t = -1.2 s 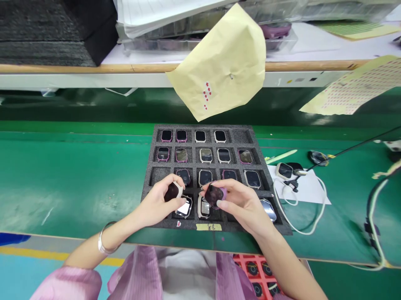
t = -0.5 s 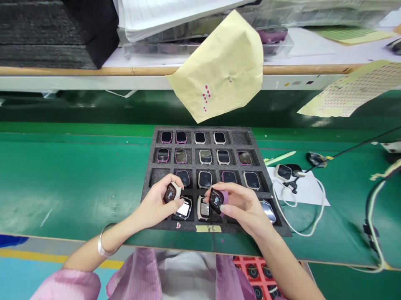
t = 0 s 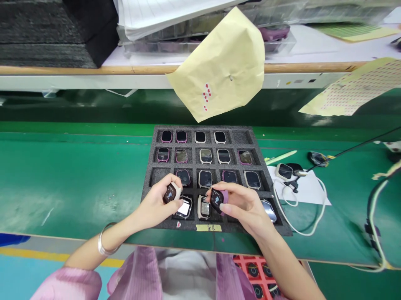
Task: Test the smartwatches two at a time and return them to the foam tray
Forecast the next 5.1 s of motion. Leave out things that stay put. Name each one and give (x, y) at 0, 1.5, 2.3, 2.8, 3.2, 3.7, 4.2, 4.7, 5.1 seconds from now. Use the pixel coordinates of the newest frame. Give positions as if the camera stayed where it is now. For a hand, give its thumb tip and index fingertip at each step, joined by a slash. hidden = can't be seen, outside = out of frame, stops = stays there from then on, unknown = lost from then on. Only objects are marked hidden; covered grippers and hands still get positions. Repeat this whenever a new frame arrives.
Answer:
small cream smartwatch: (172, 193) (173, 194) (183, 191) (184, 193) (174, 189) (175, 191) (176, 190) (186, 180) (193, 168)
large purple smartwatch: (218, 199) (219, 199) (216, 193) (216, 195) (211, 192) (216, 198) (214, 201) (226, 187) (224, 172)
left hand: (181, 199)/(179, 191) (183, 199)/(180, 192) (185, 196)/(190, 178) (185, 196)/(192, 180) (187, 194)/(184, 183) (186, 197)/(186, 184) (187, 197)/(188, 183) (193, 187)/(198, 174) (200, 173)/(205, 160)
right hand: (219, 205)/(215, 186) (218, 205)/(212, 187) (219, 191)/(210, 173) (216, 192)/(210, 175) (220, 190)/(213, 168) (220, 201)/(213, 183) (220, 203)/(211, 184) (229, 187)/(218, 170) (225, 171)/(214, 160)

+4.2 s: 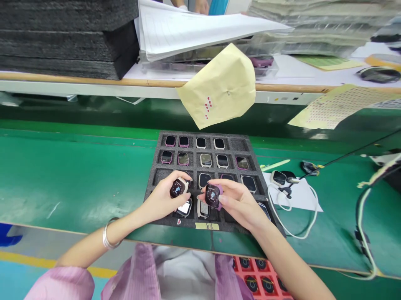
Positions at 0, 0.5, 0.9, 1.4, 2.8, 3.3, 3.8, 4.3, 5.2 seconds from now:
small cream smartwatch: (179, 187) (188, 178) (195, 168) (187, 170) (190, 171) (190, 176) (192, 177) (189, 179) (168, 173)
large purple smartwatch: (213, 196) (225, 183) (223, 169) (213, 170) (212, 170) (212, 174) (213, 175) (232, 197) (234, 211)
left hand: (188, 194)/(190, 182) (195, 184)/(199, 173) (201, 172)/(206, 161) (194, 176)/(198, 166) (196, 177)/(197, 164) (191, 178)/(197, 168) (195, 179)/(200, 169) (196, 177)/(197, 173) (172, 172)/(175, 167)
right hand: (218, 197)/(210, 181) (226, 183)/(217, 169) (224, 170)/(214, 160) (215, 170)/(206, 162) (215, 165)/(205, 158) (213, 174)/(207, 160) (210, 176)/(206, 162) (230, 206)/(222, 182) (256, 213)/(256, 203)

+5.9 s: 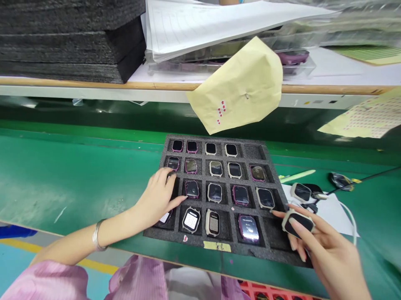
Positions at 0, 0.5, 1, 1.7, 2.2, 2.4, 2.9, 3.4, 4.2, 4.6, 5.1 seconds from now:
large cream smartwatch: (298, 224) (341, 247) (316, 201) (252, 188) (248, 195) (248, 197) (253, 199) (253, 200) (257, 202) (241, 195) (245, 202)
small purple smartwatch: (192, 189) (192, 197) (203, 188) (201, 183) (203, 188) (202, 188) (203, 190) (203, 193) (201, 191) (205, 189) (207, 196)
left hand: (183, 190)/(181, 177) (188, 194)/(185, 194) (211, 190)/(204, 184) (210, 189)/(214, 174) (208, 193)/(216, 182) (208, 193)/(217, 182) (211, 196)/(218, 181) (207, 197)/(216, 187) (207, 197)/(215, 185) (214, 197)/(213, 180) (206, 197)/(216, 186)
right hand: (291, 218)/(290, 205) (339, 238)/(300, 210) (295, 192)/(270, 169) (254, 189)/(240, 170) (247, 198)/(236, 179) (249, 199)/(235, 179) (251, 204)/(238, 181) (251, 204)/(238, 183) (254, 207)/(244, 184) (244, 194)/(229, 176) (240, 198)/(228, 179)

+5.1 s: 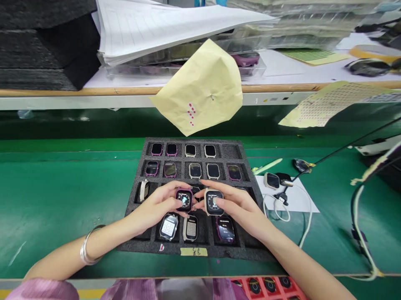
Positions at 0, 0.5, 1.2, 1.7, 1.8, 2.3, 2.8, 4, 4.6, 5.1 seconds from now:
large cream smartwatch: (214, 203) (215, 206) (252, 230) (256, 233) stops
small purple smartwatch: (184, 200) (184, 200) (176, 201) (172, 197) (171, 196) (167, 192) stops
large cream smartwatch: hidden (241, 195) (241, 195) (240, 197) (241, 198) (250, 184) (230, 178) (224, 189) (226, 193) (227, 195)
small cream smartwatch: (193, 196) (193, 196) (193, 196) (193, 196) (193, 196) (199, 196) (201, 190) (194, 194) stops
left hand: (183, 202)/(192, 188) (186, 205)/(192, 189) (184, 199)/(187, 189) (177, 190)/(178, 188) (184, 188)/(186, 189) (199, 197)/(199, 197) (204, 177)/(206, 176) (199, 197)/(208, 183) stops
right hand: (213, 197)/(201, 180) (211, 213)/(200, 183) (255, 228)/(243, 205) (236, 194)/(238, 192) (237, 196)/(239, 197) (246, 176)/(241, 170) (232, 178)/(224, 166) (226, 192)/(217, 174) (227, 196)/(218, 177) (228, 200)/(219, 179)

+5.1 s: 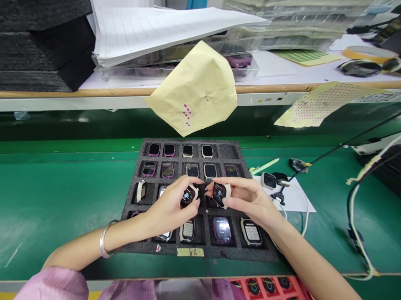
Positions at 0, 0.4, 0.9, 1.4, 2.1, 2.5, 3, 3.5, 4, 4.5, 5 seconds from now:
large cream smartwatch: (222, 194) (222, 195) (223, 196) (216, 191) (223, 190) (224, 192) (242, 200) hidden hidden hidden (234, 231)
small cream smartwatch: (189, 196) (188, 197) (189, 198) (191, 191) (195, 192) (196, 194) (195, 196) (196, 197) (184, 207) (167, 222) (167, 222)
large purple smartwatch: (215, 196) (215, 196) (215, 196) (215, 196) (215, 196) (215, 196) (215, 196) (215, 196) (213, 216) (219, 228) (228, 216)
left hand: (195, 200)/(204, 184) (193, 199)/(200, 189) (193, 200)/(198, 195) (200, 200)/(198, 177) (194, 194)/(201, 182) (196, 197)/(203, 184) (204, 198)/(206, 186) (199, 198)/(207, 187) (194, 215)/(191, 213) (146, 190)/(140, 195) (133, 188)/(135, 196)
right hand: (223, 199)/(215, 179) (223, 200)/(215, 180) (225, 202)/(216, 181) (221, 189)/(208, 172) (222, 188)/(214, 167) (220, 193)/(212, 169) (240, 208)/(232, 187) (214, 199)/(207, 192) (210, 221)/(207, 209) (218, 228)/(213, 223) (221, 214)/(221, 202)

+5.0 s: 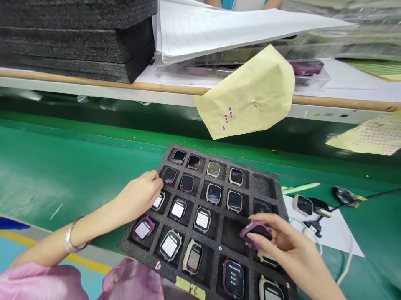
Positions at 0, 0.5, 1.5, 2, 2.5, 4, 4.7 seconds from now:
large purple smartwatch: (256, 234) (258, 218) (243, 191) (232, 194) (228, 197) (232, 202) (235, 208)
small purple smartwatch: (169, 175) (174, 175) (192, 169) (192, 178) (195, 183) (196, 188) (197, 193)
left hand: (161, 181)/(159, 189) (172, 173)/(170, 174) (208, 168)/(207, 159) (202, 184)/(205, 170) (201, 188)/(208, 176) (201, 194)/(210, 180) (203, 199)/(212, 183)
right hand: (250, 229)/(249, 218) (249, 204)/(242, 192) (244, 191)/(230, 171) (232, 195)/(221, 177) (227, 198)/(218, 179) (230, 209)/(217, 186) (233, 218)/(221, 193)

